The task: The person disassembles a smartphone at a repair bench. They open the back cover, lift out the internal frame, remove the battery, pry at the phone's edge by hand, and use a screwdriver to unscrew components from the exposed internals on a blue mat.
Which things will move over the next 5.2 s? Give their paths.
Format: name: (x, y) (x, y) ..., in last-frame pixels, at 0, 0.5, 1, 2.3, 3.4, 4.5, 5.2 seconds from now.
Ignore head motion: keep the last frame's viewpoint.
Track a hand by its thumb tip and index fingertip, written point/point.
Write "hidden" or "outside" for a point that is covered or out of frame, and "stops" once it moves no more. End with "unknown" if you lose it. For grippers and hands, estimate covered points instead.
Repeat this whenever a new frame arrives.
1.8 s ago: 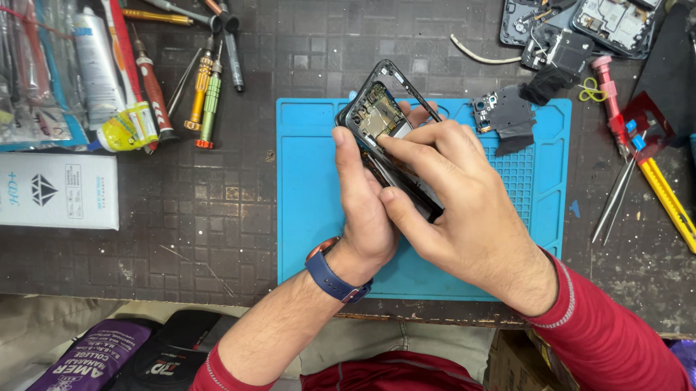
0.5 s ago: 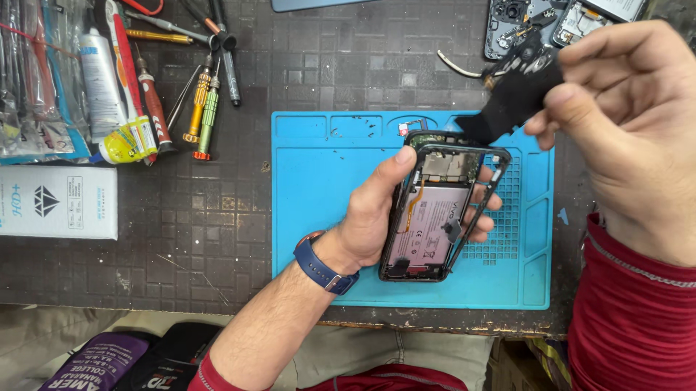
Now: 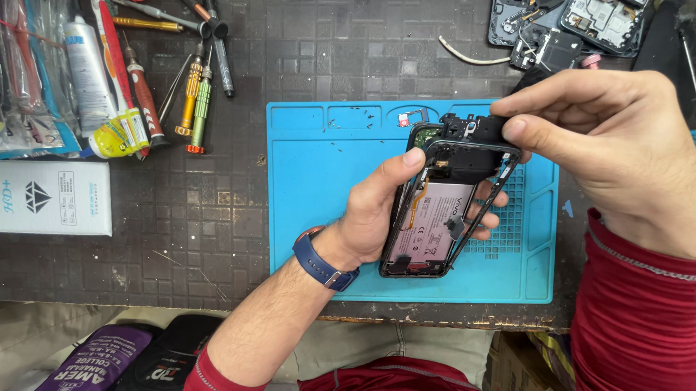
opened smartphone: (433, 204) (431, 206) (436, 210) (430, 199) (422, 174) (466, 216) (442, 202)
black motherboard cover with flap: (474, 147) (465, 162) (455, 162) (431, 148) (415, 115) (450, 274) (428, 263)
phone outer frame rim: (452, 209) (454, 212) (451, 211) (432, 201) (422, 174) (466, 216) (442, 202)
left hand: (413, 149)/(488, 166) (416, 154)/(488, 170) (409, 142)/(482, 176) (389, 133)/(473, 151) (370, 118)/(446, 109) (431, 155)/(451, 177) (410, 139)/(428, 162)
right hand: (509, 126)/(503, 104) (514, 135)/(501, 120) (503, 132)/(491, 118) (470, 121)/(468, 99) (482, 115)/(482, 95) (490, 120)/(477, 140) (496, 115)/(456, 120)

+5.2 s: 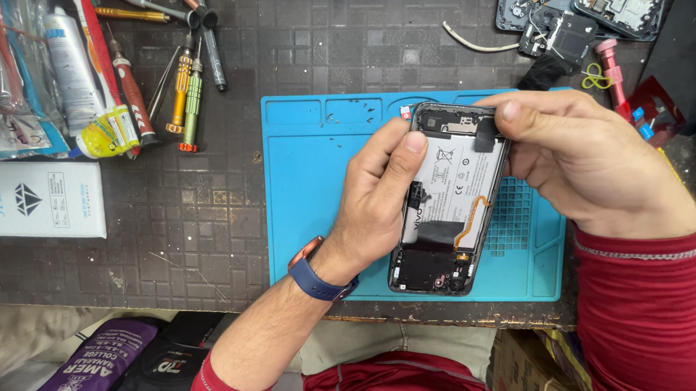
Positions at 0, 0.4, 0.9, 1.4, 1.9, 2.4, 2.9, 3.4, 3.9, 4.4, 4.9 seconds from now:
opened smartphone: (448, 200) (419, 191) (405, 149) (458, 195) (464, 206) (439, 201) (404, 201) (407, 226) (450, 228) (451, 223) (449, 218)
black motherboard cover with flap: (433, 264) (414, 253) (442, 192) hidden hidden hidden hidden hidden hidden hidden hidden
phone outer frame rim: (448, 200) (419, 191) (405, 149) (458, 195) (464, 207) (439, 202) (404, 203) (407, 229) (450, 228) (451, 223) (449, 218)
left hand: (414, 135)/(433, 158) (375, 113)/(412, 116) (337, 114)/(363, 107) (437, 221)/(408, 183) (447, 218)/(457, 198) (421, 222)/(427, 177) (381, 218)/(388, 194) (389, 237)/(386, 204) (448, 288)/(463, 246) (441, 254)/(467, 223) (450, 238)/(470, 209)
right hand: (505, 107)/(462, 112) (488, 188)/(441, 158) (435, 226)/(412, 221) (501, 212)/(526, 201) (475, 213)/(494, 196) (461, 208)/(472, 192) (424, 209)/(419, 192) (451, 213)/(478, 194) (487, 261)/(525, 256) (512, 236)/(559, 227) (484, 219)/(497, 215)

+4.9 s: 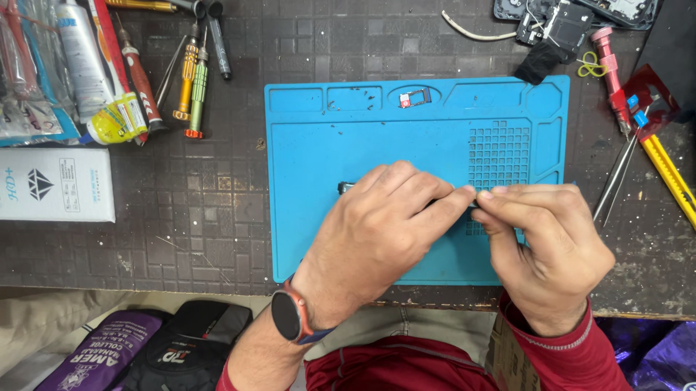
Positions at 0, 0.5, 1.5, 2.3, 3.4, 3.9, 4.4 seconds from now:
opened smartphone: (446, 199) (408, 195) (378, 194) (398, 194) (410, 193) stops
phone outer frame rim: (446, 199) (408, 196) (378, 194) (398, 194) (410, 193) stops
left hand: (446, 217)/(465, 188) (384, 213)/(384, 186) (355, 202)/(350, 183) (373, 208)/(367, 183) (376, 205)/(373, 175) (390, 209)/(385, 185) (391, 208)/(384, 181)
right hand: (480, 202)/(492, 196) (441, 205)/(442, 192) (399, 202)/(404, 188) (423, 199)/(428, 193) (455, 208)/(467, 207) (438, 201)/(448, 193) (438, 201)/(454, 193)

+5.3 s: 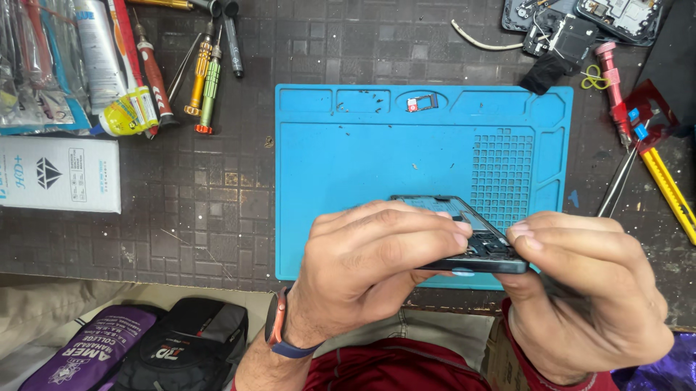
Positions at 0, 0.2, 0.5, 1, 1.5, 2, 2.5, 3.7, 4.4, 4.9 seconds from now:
opened smartphone: (468, 234) (469, 233) (470, 226) (461, 219) (452, 217) (426, 215) (415, 211) (446, 224) (454, 225) (443, 205)
black motherboard cover with flap: (486, 247) (490, 246) (496, 243) (500, 241) (475, 228) hidden hidden hidden hidden hidden
phone outer frame rim: (468, 234) (469, 233) (470, 226) (461, 219) (452, 217) (426, 215) (415, 211) (446, 225) (454, 226) (443, 202)
left hand: (443, 262)/(456, 241) (437, 259)/(459, 243) (447, 255)/(469, 239) (475, 272)/(477, 246) (451, 254)/(440, 236) (409, 228)/(402, 198) (405, 226)/(406, 207) (435, 228)/(442, 216) (437, 232)/(440, 221) (437, 229)/(415, 167)
right hand: (488, 243)/(531, 240) (493, 247)/(534, 245) (493, 254)/(537, 241) (495, 269)/(527, 256) (472, 231)/(515, 215) (454, 231)/(463, 212) (425, 221)/(433, 209) (457, 228)/(472, 225) (496, 238)/(518, 240) (481, 219)/(491, 198)

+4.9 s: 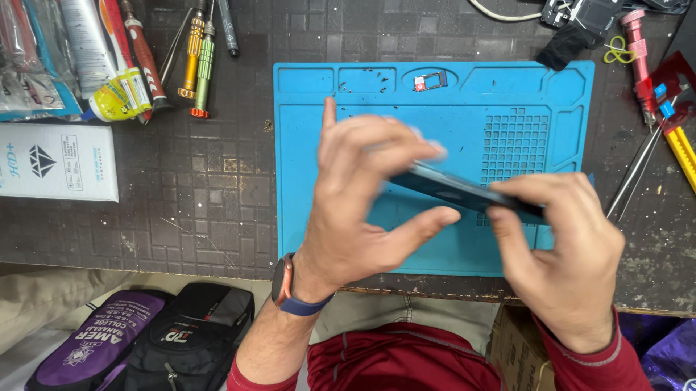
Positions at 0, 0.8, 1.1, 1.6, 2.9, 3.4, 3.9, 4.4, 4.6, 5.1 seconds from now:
opened smartphone: (455, 190) (449, 119) (453, 218) (433, 176) (428, 175) stops
black motherboard cover with flap: hidden hidden (414, 219) (382, 178) stops
phone outer frame rim: (455, 187) (449, 119) (453, 218) (433, 176) (428, 175) stops
pink precision screwdriver: (641, 65) (641, 65) (641, 65) (641, 65) hidden (475, 84) (504, 91) (449, 117) (448, 118) (444, 147)
left hand: (450, 215)/(427, 150) (392, 105)/(478, 94) (174, 88)/(292, 30) (123, 102)/(229, 49) (108, 96)/(230, 75) (108, 93)/(228, 76) (339, 89)/(329, 113) (364, 170)/(342, 154) (364, 171)/(342, 154) (364, 200)/(346, 143)
right hand: (494, 204)/(505, 182) (463, 184)/(475, 139) (497, 226)/(510, 223) (463, 209)/(456, 190) unknown

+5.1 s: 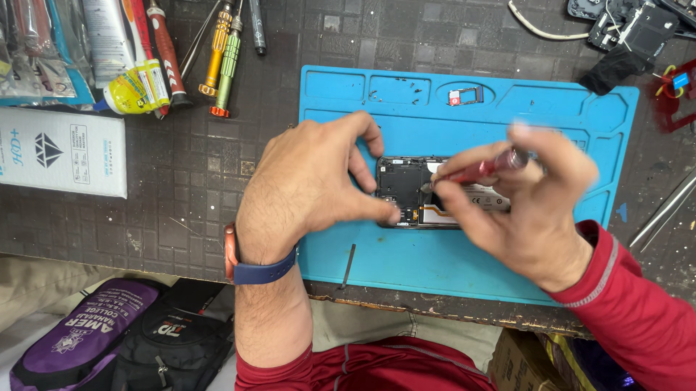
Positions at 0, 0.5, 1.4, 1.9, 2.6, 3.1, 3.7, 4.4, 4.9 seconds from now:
pink precision screwdriver: (481, 171) (445, 207) (446, 188) (451, 191) (439, 192) (438, 190) (435, 192) (404, 90) (433, 76)
left hand: (388, 217)/(371, 155) (386, 232)/(396, 149) (386, 227)/(396, 144) (387, 228)/(397, 144) (386, 228)/(396, 142) (385, 228)/(395, 144) (385, 230)/(395, 143) (385, 229)/(391, 150) (385, 228)/(388, 148)
right hand: (449, 188)/(507, 137) (425, 214)/(457, 199) (435, 199)/(466, 184) (431, 202)/(465, 183) (425, 205)/(447, 186) (428, 207)/(459, 193) (425, 205)/(446, 192) (393, 102)/(444, 68) (415, 98)/(466, 57)

